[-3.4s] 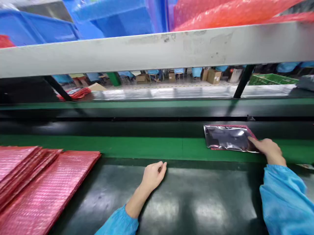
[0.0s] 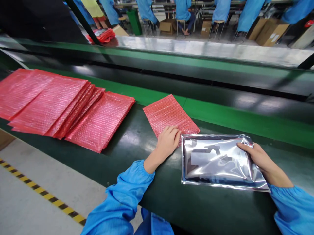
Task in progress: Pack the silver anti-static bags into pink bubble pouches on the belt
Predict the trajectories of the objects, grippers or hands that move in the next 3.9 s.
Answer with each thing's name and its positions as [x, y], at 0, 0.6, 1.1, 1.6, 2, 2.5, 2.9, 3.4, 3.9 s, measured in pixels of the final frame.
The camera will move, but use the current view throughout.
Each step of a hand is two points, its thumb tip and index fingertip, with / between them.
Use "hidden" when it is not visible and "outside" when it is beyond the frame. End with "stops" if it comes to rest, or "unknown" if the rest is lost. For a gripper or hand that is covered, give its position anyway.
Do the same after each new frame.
silver anti-static bag: [222, 161] [216, 160] [215, 155] [216, 161] [214, 159] [213, 156] [214, 155] [218, 159] [218, 154]
left hand: [179, 133]/[181, 133] [179, 137]/[181, 133] [178, 135]/[179, 133] [176, 133]/[179, 132] [178, 134]/[179, 133] [176, 134]/[178, 133] [176, 134]/[178, 133] [171, 137]/[179, 131] [174, 139]/[180, 127]
right hand: [234, 146]/[236, 148] [231, 141]/[226, 146] [231, 141]/[225, 145] [232, 142]/[226, 146] [231, 141]/[225, 145] [228, 137]/[221, 141] [228, 138]/[222, 142] [232, 141]/[232, 146] [236, 138]/[239, 142]

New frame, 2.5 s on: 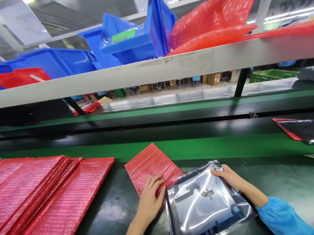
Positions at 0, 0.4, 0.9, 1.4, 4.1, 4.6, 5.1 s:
silver anti-static bag: [206, 202] [207, 201] [213, 205] [212, 197] [210, 179] [209, 181] [208, 186]
pink bubble pouch: [153, 170] [152, 170] [155, 172] [151, 174] [162, 162] [160, 165] [157, 170]
left hand: [163, 188]/[165, 185] [163, 188]/[165, 185] [160, 194]/[167, 182] [162, 195]/[166, 177] [174, 189]/[177, 204] [171, 183]/[176, 193] [173, 187]/[176, 192]
right hand: [210, 173]/[209, 179] [210, 173]/[210, 180] [215, 176]/[221, 181] [217, 171]/[224, 174] [223, 164]/[229, 172] [221, 167]/[227, 173] [220, 168]/[223, 173]

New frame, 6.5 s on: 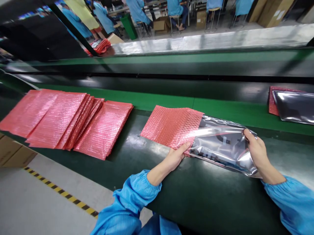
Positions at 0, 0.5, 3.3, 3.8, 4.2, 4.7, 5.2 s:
silver anti-static bag: [223, 145] [219, 147] hidden hidden [201, 200] outside outside
pink bubble pouch: [173, 127] [172, 127] hidden hidden [212, 163] [211, 185] [215, 216]
left hand: [192, 144]/[192, 143] [192, 144]/[194, 150] unknown

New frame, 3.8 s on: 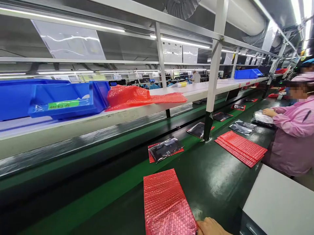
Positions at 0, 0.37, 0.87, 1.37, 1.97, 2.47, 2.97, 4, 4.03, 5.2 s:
silver anti-static bag: hidden outside outside outside [154, 205] [143, 193] hidden hidden hidden hidden
pink bubble pouch: hidden [169, 216] outside outside [160, 221] [153, 201] [148, 228] outside outside outside
silver anti-static bag: [166, 149] [166, 149] [166, 149] [166, 149] [166, 149] [166, 149] [166, 149] [150, 165] [149, 166] [158, 205]
pink bubble pouch: [152, 155] [152, 155] [152, 155] [152, 155] [152, 155] [152, 155] [152, 155] [147, 172] [147, 172] [154, 216]

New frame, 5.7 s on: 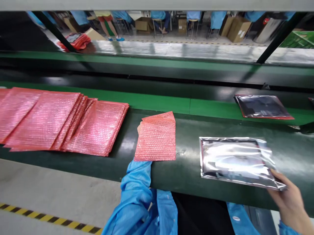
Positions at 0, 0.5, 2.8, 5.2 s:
silver anti-static bag: [238, 161] [245, 177] [220, 158] [194, 171]
pink bubble pouch: [185, 141] [170, 137] [182, 126] [201, 147]
right hand: [267, 172]/[270, 172] [270, 174]/[269, 176] [246, 155]/[239, 163] unknown

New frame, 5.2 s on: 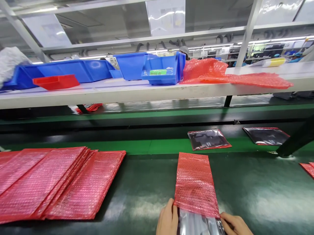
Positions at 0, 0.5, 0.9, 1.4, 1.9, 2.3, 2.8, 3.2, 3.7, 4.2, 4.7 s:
silver anti-static bag: [199, 225] [197, 213] [195, 201] [191, 181] hidden hidden hidden hidden hidden hidden hidden
pink bubble pouch: [196, 185] [194, 188] [192, 193] [186, 202] [175, 180] [170, 172] [142, 166] [132, 164] [97, 183] [97, 177] [101, 176]

